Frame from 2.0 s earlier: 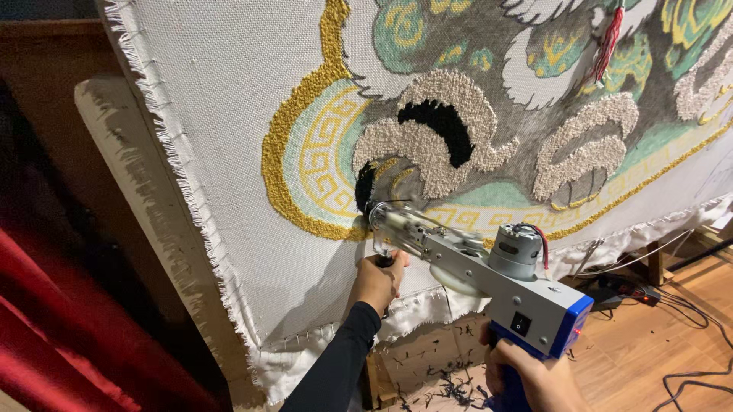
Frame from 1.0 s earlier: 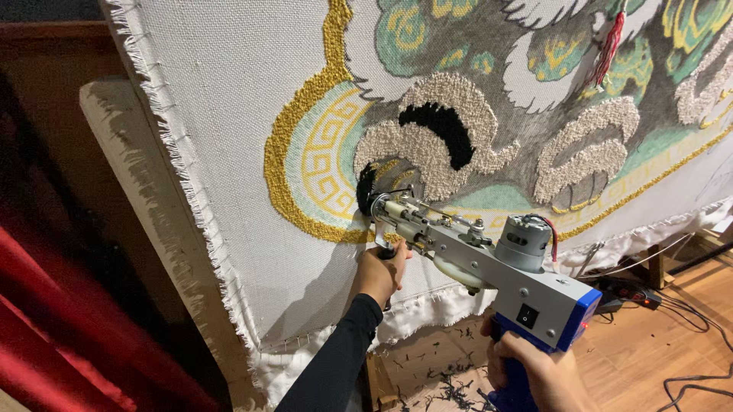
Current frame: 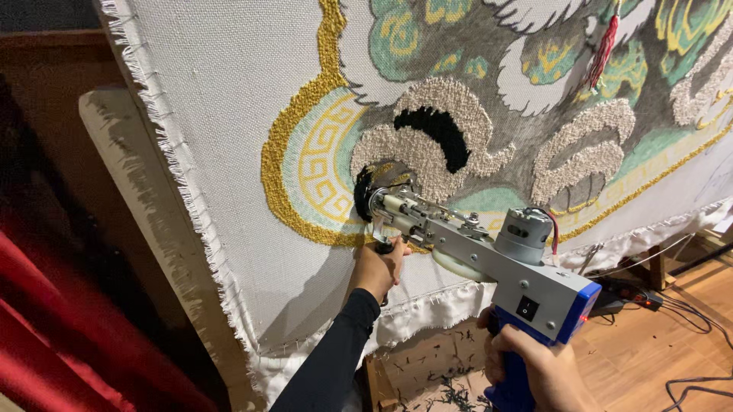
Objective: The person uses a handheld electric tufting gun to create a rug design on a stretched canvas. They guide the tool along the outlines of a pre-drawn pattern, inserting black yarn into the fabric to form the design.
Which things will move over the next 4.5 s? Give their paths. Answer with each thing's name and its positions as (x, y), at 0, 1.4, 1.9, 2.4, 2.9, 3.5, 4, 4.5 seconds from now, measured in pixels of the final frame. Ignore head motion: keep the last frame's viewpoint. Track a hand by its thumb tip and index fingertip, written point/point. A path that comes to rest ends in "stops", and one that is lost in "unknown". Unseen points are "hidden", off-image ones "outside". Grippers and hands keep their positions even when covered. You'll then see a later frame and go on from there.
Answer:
grey and blue electric tufting gun: (507, 271) (509, 269) (512, 269) (515, 271) (518, 268) (517, 265) (521, 262) (520, 258)
left hand: (403, 239)/(409, 252) (405, 233)/(410, 242) (403, 231)/(411, 240) (403, 231)/(414, 240) (408, 228)/(415, 241) (404, 223)/(414, 238) (406, 222)/(405, 235) (407, 218)/(413, 238)
right hand: (502, 330)/(488, 325) (502, 330)/(488, 323) (503, 329)/(487, 322) (502, 331)/(487, 321) (508, 330)/(490, 320) (506, 323)/(490, 319) (505, 328)/(486, 320) (505, 320)/(483, 311)

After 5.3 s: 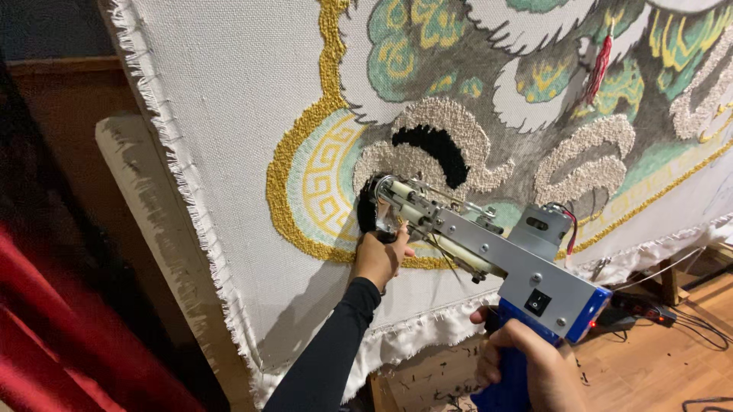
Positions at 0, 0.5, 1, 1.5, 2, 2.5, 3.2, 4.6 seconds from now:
grey and blue electric tufting gun: (515, 267) (506, 267) (514, 266) (550, 265) (620, 272) (604, 298) (553, 307) (542, 304)
left hand: (406, 228)/(408, 249) (405, 226)/(414, 237) (408, 221)/(412, 235) (430, 238)/(425, 231) (460, 239)/(463, 257) (457, 272)/(462, 267) (437, 292)/(442, 294) (433, 293)/(431, 291)
right hand: (495, 329)/(478, 315) (495, 332)/(492, 321) (499, 327)/(495, 314) (552, 334)/(535, 309) (633, 356)/(586, 319) (626, 378)/(582, 339) (568, 370)/(540, 350) (559, 369)/(532, 347)

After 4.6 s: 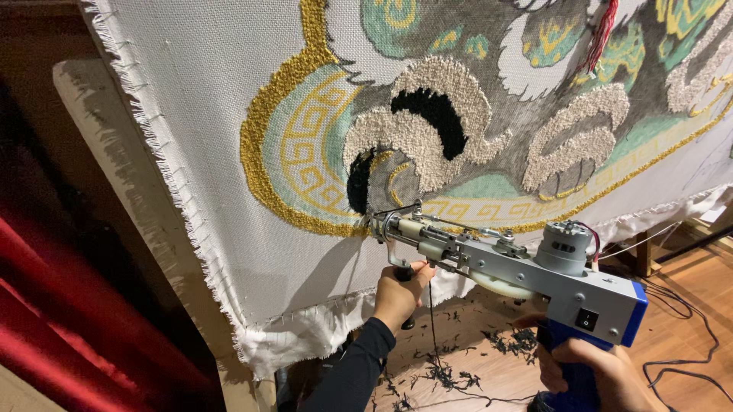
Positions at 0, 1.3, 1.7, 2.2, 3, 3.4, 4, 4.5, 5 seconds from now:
grey and blue electric tufting gun: (547, 285) (486, 283) (485, 280) (486, 274) (492, 266) (497, 263) (502, 259) stops
left hand: (432, 269)/(430, 267) (401, 247)/(405, 253) (404, 244)/(397, 255) (400, 240)/(405, 240) (401, 231)/(404, 241) (398, 226)/(407, 228) (402, 223)/(409, 229) (405, 222)/(407, 223) (408, 221)/(409, 226)
right hand: (562, 352)/(533, 328) (480, 338)/(474, 322) (480, 333)/(477, 324) (481, 327)/(480, 317) (485, 324)/(479, 312) (487, 323)/(480, 307) (492, 320)/(483, 311) stops

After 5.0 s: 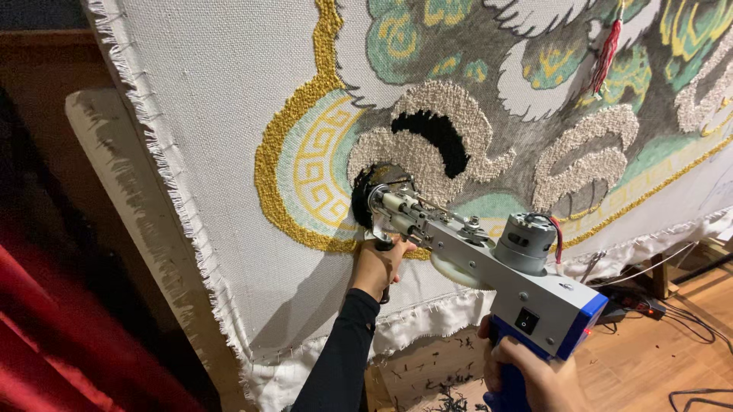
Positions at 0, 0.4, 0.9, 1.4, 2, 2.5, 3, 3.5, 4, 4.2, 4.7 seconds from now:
grey and blue electric tufting gun: (508, 282) (510, 283) (519, 284) (524, 286) (530, 288) (532, 288) (593, 298) (659, 306) (621, 298) (608, 302) (605, 305)
left hand: (411, 243)/(411, 248) (407, 240)/(411, 245) (406, 239)/(412, 239) (412, 242)/(417, 245) (414, 247)/(413, 248) (419, 244)/(419, 250) (452, 264)/(455, 265) (475, 253)/(481, 264) (462, 271)/(466, 269) (454, 281)/(462, 284) (458, 285)/(462, 290)
right hand: (498, 345)/(489, 333) (498, 349)/(488, 333) (516, 345)/(502, 330) (520, 352)/(504, 341) (523, 363)/(508, 347) (530, 361)/(508, 340) (611, 387)/(580, 343) (687, 408)/(619, 340) (647, 384)/(595, 338) (633, 384)/(585, 342) (628, 390)/(579, 342)

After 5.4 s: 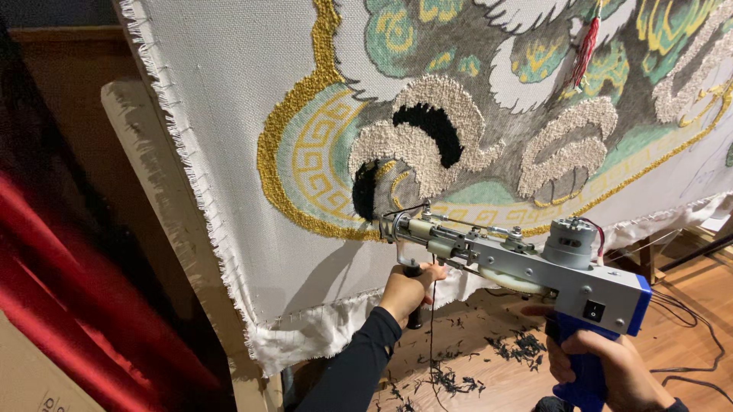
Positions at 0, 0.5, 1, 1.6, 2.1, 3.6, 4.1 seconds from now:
grey and blue electric tufting gun: (555, 278) (542, 279) (541, 277) (620, 256) (614, 255) (556, 271) (538, 265)
left hand: (438, 269)/(444, 276) (434, 268)/(439, 279) (436, 265)/(437, 279) (376, 228)/(363, 229) (371, 223)/(368, 225) (436, 252)/(441, 264) (427, 257)/(434, 267)
right hand: (568, 340)/(531, 308) (554, 334)/(520, 310) (558, 340)/(526, 312) (632, 327)/(590, 296) (623, 330)/(581, 299) (571, 332)/(553, 325) (552, 323)/(518, 300)

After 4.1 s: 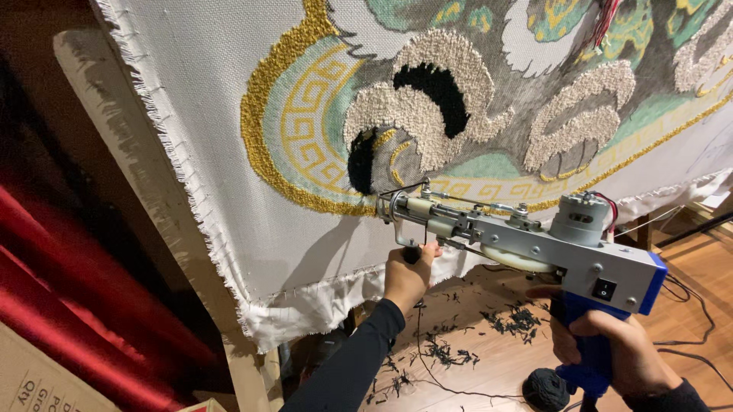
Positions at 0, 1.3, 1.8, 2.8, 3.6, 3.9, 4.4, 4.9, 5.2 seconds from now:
grey and blue electric tufting gun: (561, 255) (544, 250) (535, 247) (491, 271) (506, 269) (499, 266) (495, 260) (497, 258) (501, 253)
left hand: (433, 243)/(440, 254) (421, 240)/(427, 243) (419, 240)/(420, 248) (402, 235)/(406, 242) (410, 242)/(409, 249) (403, 229)/(405, 239) (401, 227)/(399, 239) (400, 222)/(403, 231) (405, 222)/(398, 235)
right hand: (578, 323)/(537, 294) (555, 316)/(518, 289) (541, 315)/(505, 287) (480, 324)/(473, 306) (498, 322)/(493, 308) (490, 320)/(483, 309) (486, 312)/(480, 305) (487, 310)/(480, 303) (488, 308)/(481, 295)

